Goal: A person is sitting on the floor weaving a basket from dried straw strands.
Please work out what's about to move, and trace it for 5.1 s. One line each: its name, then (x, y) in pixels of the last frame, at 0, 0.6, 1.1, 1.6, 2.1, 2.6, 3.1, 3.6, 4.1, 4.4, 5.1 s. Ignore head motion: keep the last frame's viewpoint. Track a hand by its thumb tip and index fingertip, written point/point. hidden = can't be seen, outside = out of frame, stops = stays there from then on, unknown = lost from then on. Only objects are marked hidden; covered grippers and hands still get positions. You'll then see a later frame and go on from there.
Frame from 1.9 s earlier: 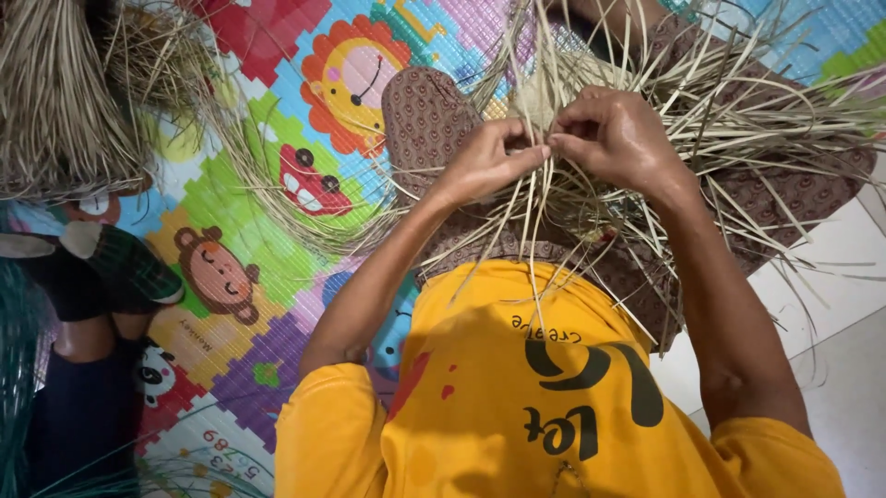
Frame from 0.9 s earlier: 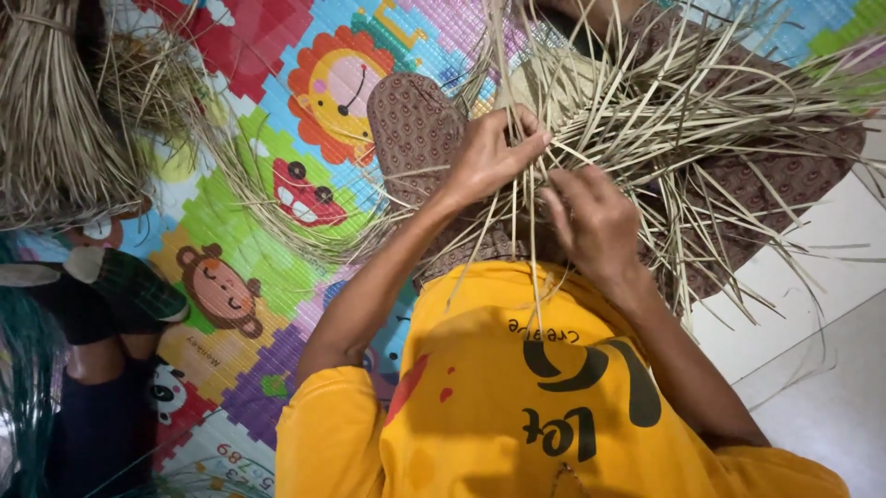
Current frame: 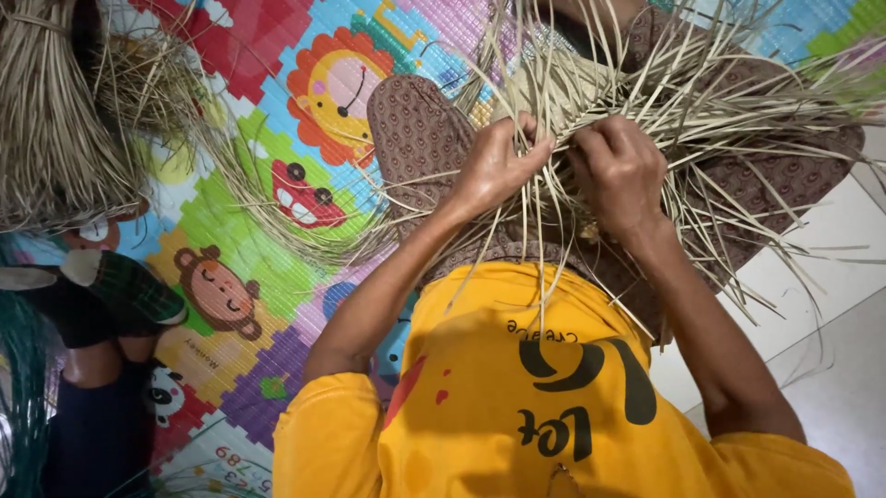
partly woven straw basket: (581, 127) (580, 137) (586, 137) (587, 140) (587, 135) (579, 132) (576, 134) (568, 125) (559, 124) (557, 119) (564, 118)
left hand: (551, 145)/(541, 144) (553, 156)/(539, 151) (550, 168)/(543, 124) (545, 174)/(538, 132) (538, 164)/(518, 96) (538, 161)/(526, 146) (534, 150)/(529, 143) (544, 153)/(530, 149) (539, 153)/(528, 135) (531, 130)/(513, 114) (525, 146)/(516, 136)
right hand: (577, 146)/(581, 141) (579, 46)/(604, 49) (613, 201)/(634, 178) (610, 183)/(632, 191) (608, 168)/(620, 168) (619, 176)/(628, 159) unknown

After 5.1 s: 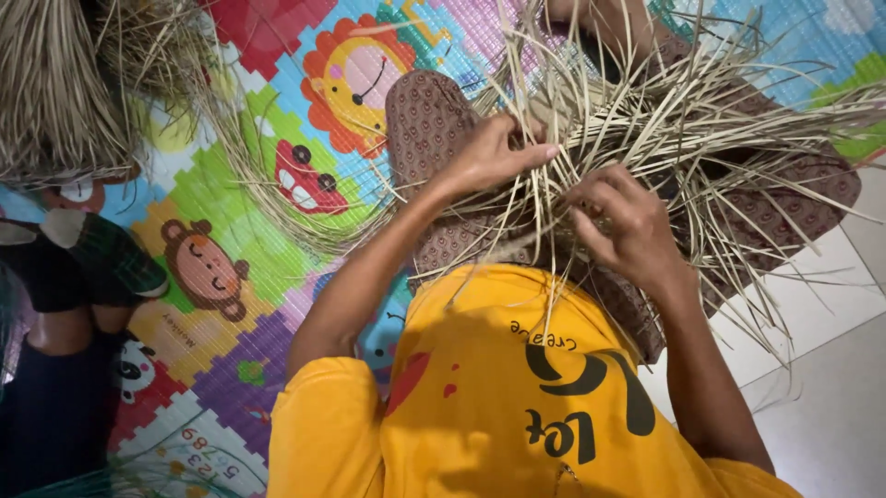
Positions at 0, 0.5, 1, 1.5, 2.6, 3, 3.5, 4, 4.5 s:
partly woven straw basket: (587, 130) (588, 136) (576, 137) (576, 135) (574, 127) stops
left hand: (547, 153)/(536, 142) (542, 158)/(532, 157) (518, 170)/(516, 172) (511, 159)/(507, 162) (517, 156)/(521, 156) (522, 145)/(527, 158) (524, 147)/(517, 118) (521, 154)/(520, 130) (538, 161)/(525, 137)
right hand: (577, 209)/(571, 200) (475, 227)/(472, 225) (447, 203)/(449, 207) (564, 180)/(558, 169) (550, 159)/(545, 156) (544, 163)/(542, 145) (542, 162)/(543, 155) (541, 155)/(541, 151) (529, 156)/(534, 138)

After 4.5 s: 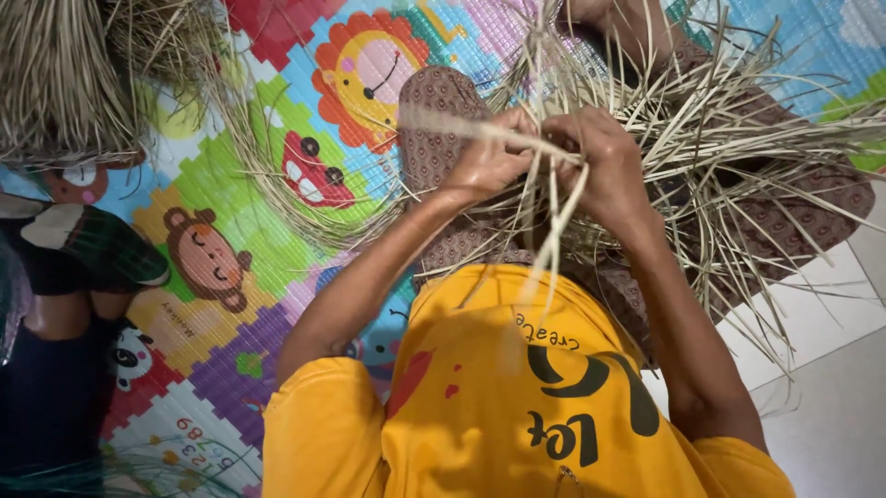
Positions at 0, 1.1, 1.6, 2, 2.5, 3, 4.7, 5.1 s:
partly woven straw basket: (590, 119) (587, 123) (588, 123) (593, 123) (592, 128) (592, 131) (589, 138) (585, 144)
left hand: (554, 158)/(542, 132) (539, 155)/(537, 136) (539, 154)/(541, 139) (545, 147)/(546, 130) (550, 154)/(557, 138) (549, 152)/(542, 155) (557, 154)/(545, 147) (556, 162)/(553, 154)
right hand: (544, 152)/(550, 134) (554, 136)/(557, 136) (562, 131)/(565, 133) (546, 170)/(551, 169) (545, 134)/(561, 116) (556, 180)/(560, 175) (571, 141)/(569, 139) (567, 135)/(558, 127)

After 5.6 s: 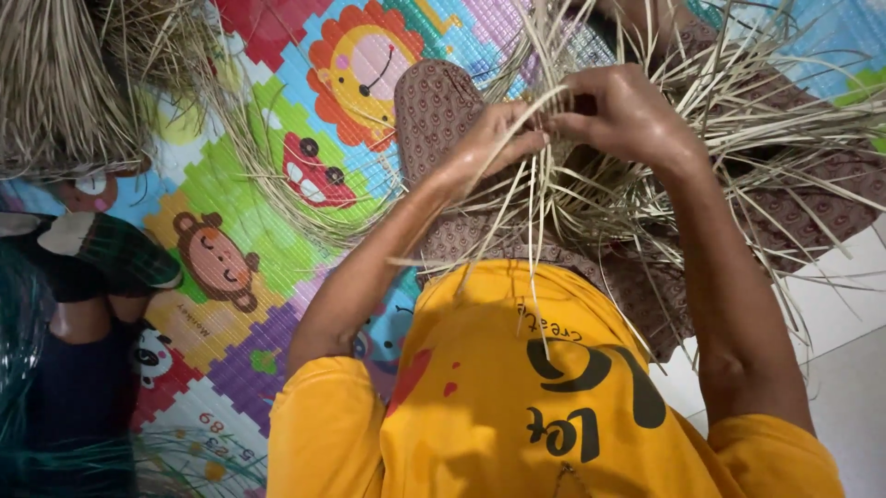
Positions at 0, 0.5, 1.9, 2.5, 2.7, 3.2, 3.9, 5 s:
partly woven straw basket: (584, 141) (580, 141) (595, 120) (595, 126) (594, 123) (596, 119) (592, 125) (590, 125)
left hand: (544, 141)/(541, 133) (544, 147)/(543, 126) (554, 146)/(548, 146) (555, 143)/(554, 130) (558, 148)/(557, 129) (562, 144)/(556, 144) (557, 145)/(558, 120) (570, 146)/(566, 128)
right hand: (562, 123)/(555, 108) (555, 118)/(554, 114) (567, 163)/(567, 156) (583, 120)/(585, 96) (574, 138)/(573, 130) (580, 134)/(581, 134) (588, 132)/(586, 126) (581, 122)/(584, 112)

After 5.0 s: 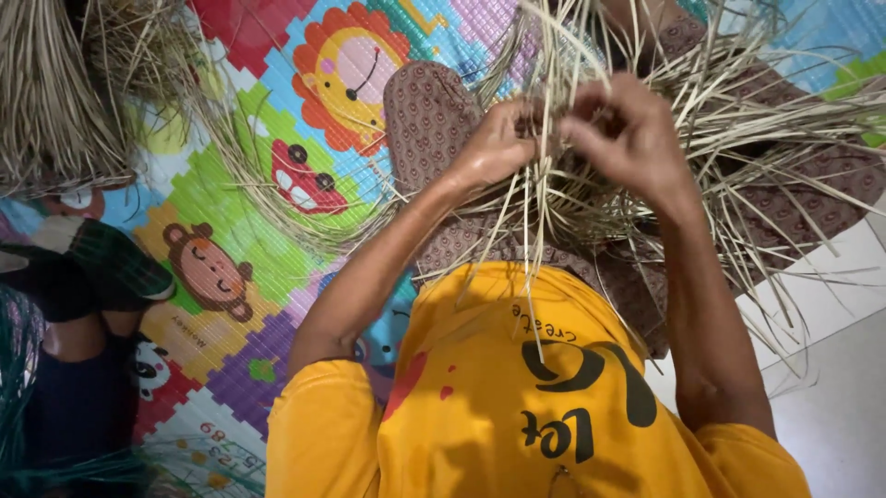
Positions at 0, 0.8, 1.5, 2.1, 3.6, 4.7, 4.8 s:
partly woven straw basket: (579, 125) (585, 123) (585, 118) (585, 118) (602, 115) stops
left hand: (560, 146)/(556, 128) (558, 144)/(556, 136) (563, 131)/(553, 112) (554, 133)/(553, 129) (572, 120)/(536, 95) stops
right hand: (569, 122)/(572, 112) (579, 118)/(583, 128) (570, 123)/(568, 117) (630, 77)/(591, 101) (608, 117)/(610, 113) (628, 107)/(608, 122) (625, 108)/(606, 119)

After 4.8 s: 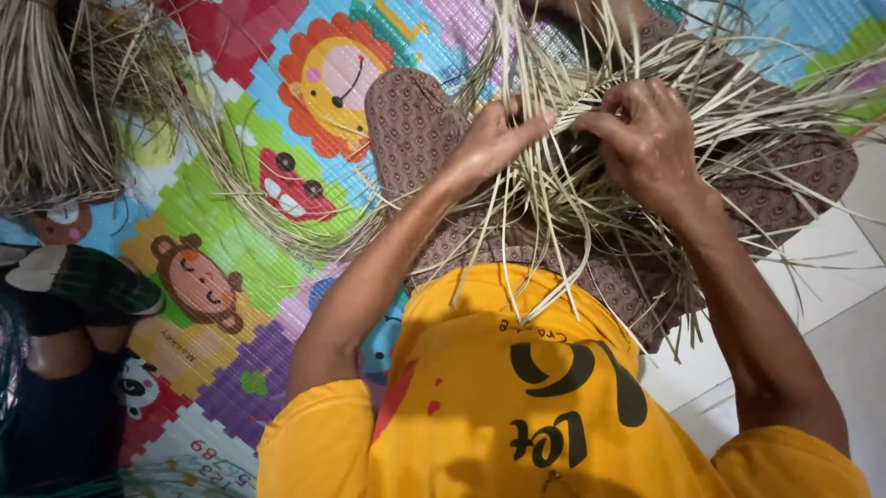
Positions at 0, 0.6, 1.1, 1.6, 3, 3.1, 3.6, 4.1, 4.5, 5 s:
left hand: (550, 117)/(518, 102) (552, 125)/(518, 104) (548, 122)/(514, 108) (550, 129)/(507, 95) (552, 125)/(530, 108) (551, 126)/(536, 116) (544, 133)/(534, 112) (552, 134)/(541, 122) (551, 140)/(542, 128) (560, 126)/(537, 126)
right hand: (602, 107)/(584, 119) (581, 118)/(592, 121) (589, 112)/(593, 112) (573, 120)/(574, 115) (578, 148)/(587, 140) (578, 149)/(587, 143) (555, 82)/(565, 75) outside/(786, 3) (566, 130)/(564, 107) (556, 130)/(562, 133)

